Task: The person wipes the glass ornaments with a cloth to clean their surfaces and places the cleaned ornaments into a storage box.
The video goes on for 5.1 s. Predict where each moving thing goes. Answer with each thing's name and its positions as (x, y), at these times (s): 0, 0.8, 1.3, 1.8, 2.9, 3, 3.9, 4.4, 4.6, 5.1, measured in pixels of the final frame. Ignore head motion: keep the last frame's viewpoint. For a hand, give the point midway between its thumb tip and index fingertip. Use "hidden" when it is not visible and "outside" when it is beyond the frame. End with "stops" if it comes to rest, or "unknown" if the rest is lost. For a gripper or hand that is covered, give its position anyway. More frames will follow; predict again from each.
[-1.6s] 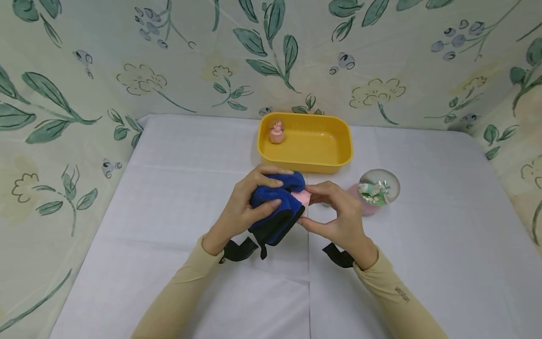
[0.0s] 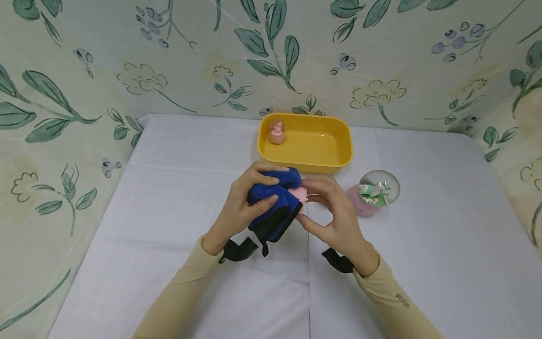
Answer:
small snow globe with pink base: (295, 194) (297, 195) (296, 195) (300, 196) (302, 197) (302, 197) (307, 193) (315, 191) (320, 190) (320, 192)
left hand: (281, 191) (284, 192) (280, 190) (286, 195) (285, 194) (286, 195) (273, 184) stops
right hand: (305, 200) (306, 197) (305, 202) (309, 199) (310, 201) (310, 200) (318, 195) (320, 193) (321, 190) (320, 188)

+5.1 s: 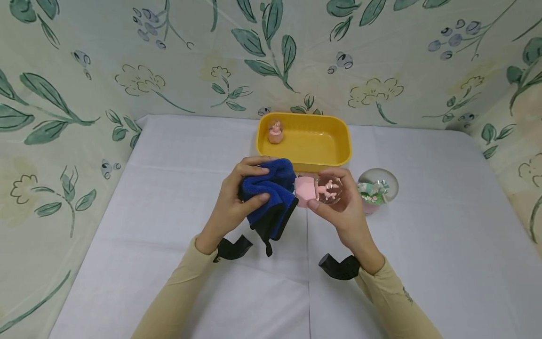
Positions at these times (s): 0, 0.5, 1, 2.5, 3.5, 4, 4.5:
blue and black cloth: (270, 198) (271, 198) (275, 201) (280, 209) (278, 209) stops
small snow globe with pink base: (318, 190) (310, 192) (301, 195) (306, 199) stops
left hand: (272, 183) (273, 184) (282, 190) (287, 193) (284, 190) stops
right hand: (318, 187) (315, 191) (314, 201) (312, 200) (311, 201) stops

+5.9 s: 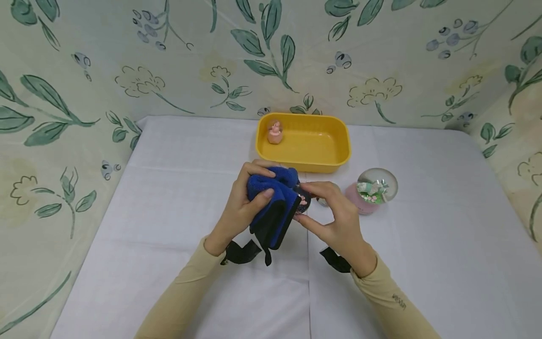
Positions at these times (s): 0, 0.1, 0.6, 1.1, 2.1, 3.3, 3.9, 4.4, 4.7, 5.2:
small snow globe with pink base: (302, 201) (302, 201) (306, 201) (302, 199) (303, 199) (307, 199) (303, 199) (305, 197) (307, 196) (321, 184)
left hand: (276, 182) (277, 184) (284, 191) (277, 182) (277, 184) (284, 193) (274, 185) unknown
right hand: (304, 201) (305, 201) (308, 201) (304, 199) (306, 196) (308, 199) (305, 198) (311, 196) (318, 194) (330, 171)

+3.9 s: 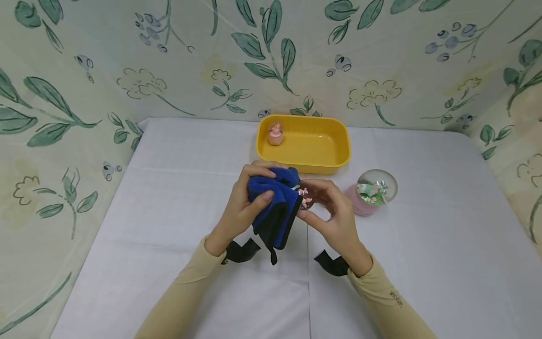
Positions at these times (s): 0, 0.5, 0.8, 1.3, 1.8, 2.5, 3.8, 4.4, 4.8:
small snow globe with pink base: (304, 198) (306, 196) (309, 194) (323, 182) (318, 152) (305, 125) (294, 132) stops
right hand: (306, 197) (313, 195) (319, 192) (331, 170) (327, 141) (313, 113) (299, 123) stops

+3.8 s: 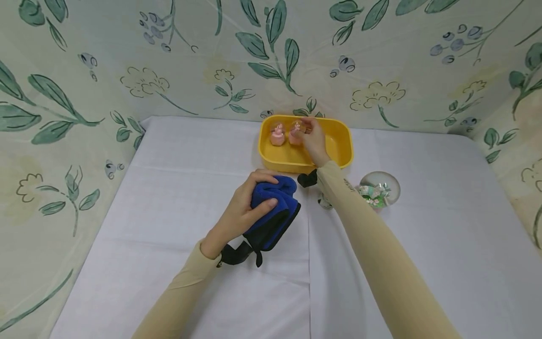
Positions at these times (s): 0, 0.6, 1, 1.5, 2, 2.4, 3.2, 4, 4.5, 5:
right hand: (302, 124) (301, 127) (303, 127) (308, 120) (318, 116) (328, 122) (339, 160) (337, 187) (335, 195) (331, 201)

